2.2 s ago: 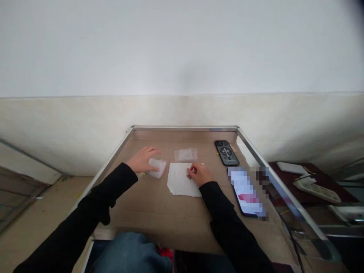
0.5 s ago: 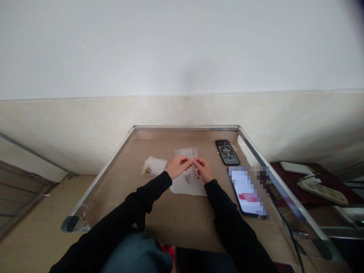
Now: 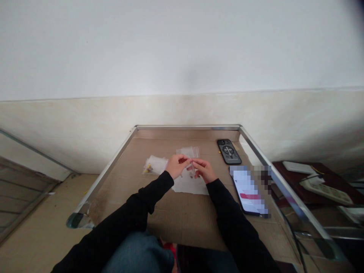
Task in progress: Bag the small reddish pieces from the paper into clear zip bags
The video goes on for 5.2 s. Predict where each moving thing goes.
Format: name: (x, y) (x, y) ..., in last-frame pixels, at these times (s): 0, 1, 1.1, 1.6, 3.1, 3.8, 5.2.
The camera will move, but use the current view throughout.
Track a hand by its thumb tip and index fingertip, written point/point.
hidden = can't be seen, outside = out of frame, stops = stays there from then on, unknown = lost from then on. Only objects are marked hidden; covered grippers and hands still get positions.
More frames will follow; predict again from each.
small clear zip bag: (191, 168) (190, 167) (190, 167) (187, 165) (194, 153) (190, 157) (189, 153)
left hand: (192, 159)/(190, 163) (189, 167)/(185, 169) (188, 167)/(185, 169) (185, 168)/(180, 171) (189, 154)/(189, 154) (187, 161)/(187, 154) (189, 150)/(188, 145)
right hand: (193, 164)/(188, 161) (191, 167)/(188, 170) (191, 166)/(190, 167) (190, 167)/(189, 168) (203, 154)/(197, 154) (199, 155)/(198, 164) (191, 166)/(194, 170)

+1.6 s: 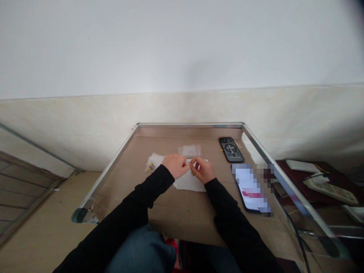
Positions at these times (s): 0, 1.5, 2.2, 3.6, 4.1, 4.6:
small clear zip bag: (189, 162) (196, 150) (192, 155) (191, 151) stops
left hand: (187, 165)/(182, 168) (192, 152)/(191, 152) (189, 158)/(189, 152) (191, 148)/(190, 143) unknown
right hand: (192, 165)/(191, 165) (205, 152)/(199, 151) (201, 153)/(200, 161) (193, 163)/(196, 168) stops

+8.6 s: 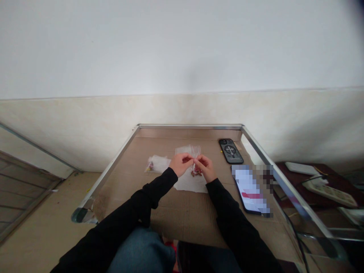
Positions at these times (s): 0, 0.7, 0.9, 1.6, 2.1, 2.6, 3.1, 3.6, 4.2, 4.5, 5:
small clear zip bag: (194, 165) (192, 158) (194, 160) (194, 159) (192, 155) (197, 154) (191, 157) (191, 163) (192, 163) (193, 162) (196, 159)
left hand: (194, 160)/(194, 162) (188, 158)/(186, 160) (194, 158)/(193, 159) (187, 157)/(184, 157) (187, 153)/(185, 154) (192, 152)/(194, 158) (188, 158)/(182, 154) (198, 175)/(190, 165) (198, 173)/(191, 163) (199, 172)/(193, 163) (199, 170)/(194, 165)
right hand: (195, 160)/(197, 163) (198, 163)/(201, 168) (205, 161)/(207, 166) (205, 155)/(206, 158) (201, 155)/(198, 159) (208, 153)/(204, 157) (202, 154)/(201, 162) (192, 161)/(196, 169) (193, 160)/(196, 170) (195, 159)/(196, 168) (203, 153)/(202, 165)

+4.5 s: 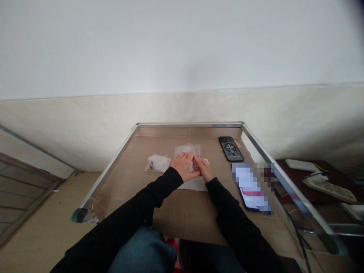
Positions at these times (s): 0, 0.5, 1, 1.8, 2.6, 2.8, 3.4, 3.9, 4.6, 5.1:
small clear zip bag: (193, 161) (196, 158) (194, 153) (190, 148) stops
small clear zip bag: (159, 163) (159, 163) (159, 163) (159, 163) (159, 163) (159, 163) (159, 163) (159, 163) (165, 164) (168, 161)
left hand: (199, 171)/(193, 162) (199, 169)/(194, 164) (191, 160)/(187, 154) (189, 157)/(185, 147) (193, 159)/(189, 150) (195, 159)/(192, 151) (196, 164)/(198, 152) (180, 154)/(178, 144) (165, 177)/(171, 158) (168, 173)/(171, 155)
right hand: (195, 157)/(196, 167) (203, 152)/(202, 163) (201, 153)/(203, 163) (194, 162)/(198, 166) (197, 158)/(198, 153) (196, 158)/(198, 153) (196, 160)/(196, 156) (195, 160)/(196, 156) (194, 159)/(196, 153) (197, 156)/(197, 155)

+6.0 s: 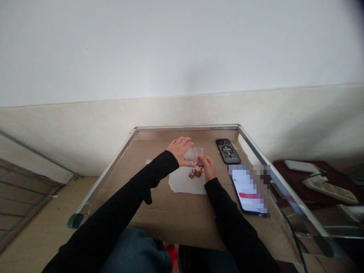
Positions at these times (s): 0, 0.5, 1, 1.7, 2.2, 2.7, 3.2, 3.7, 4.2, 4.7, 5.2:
small clear zip bag: (196, 156) (209, 152) (206, 154) (190, 165) (190, 168) (190, 169) (189, 167) (192, 163) (191, 164) (190, 158) (192, 157)
left hand: (195, 167)/(193, 146) (186, 163)/(185, 147) (184, 159)/(187, 144) (195, 161)/(192, 161) (192, 160)/(191, 161) (190, 162)/(189, 164) (188, 165)/(186, 167) (190, 166)/(186, 169) (189, 167)/(186, 169) (186, 156)/(183, 153) (191, 156)/(188, 154)
right hand: (201, 156)/(198, 160) (215, 153)/(211, 155) (213, 153)/(208, 154) (193, 164)/(191, 154) (193, 164)/(189, 153) (191, 164)/(187, 163) (190, 168)/(189, 171) (193, 165)/(193, 163) (186, 172)/(182, 170) (201, 156)/(194, 157) (204, 154)/(197, 156)

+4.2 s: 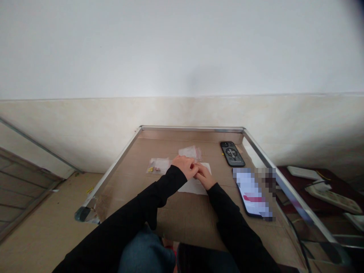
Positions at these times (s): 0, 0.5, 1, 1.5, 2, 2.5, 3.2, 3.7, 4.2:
small clear zip bag: (197, 164) (196, 158) (198, 157) (197, 157) (196, 157) (197, 158) (184, 148) (185, 153) (185, 154)
left hand: (195, 167)/(192, 169) (192, 156)/(189, 153) (197, 157)/(194, 154) (199, 156)/(195, 157) (192, 157)/(188, 153) (190, 158)/(192, 155) (179, 147)/(179, 146) (181, 155)/(178, 152) (178, 164)/(174, 153)
right hand: (192, 172)/(188, 170) (207, 157)/(200, 158) (209, 155)/(202, 157) (208, 156)/(206, 164) (206, 156)/(206, 165) (208, 156)/(209, 165) (193, 167)/(197, 173) (191, 170)/(196, 174) (190, 170)/(193, 172)

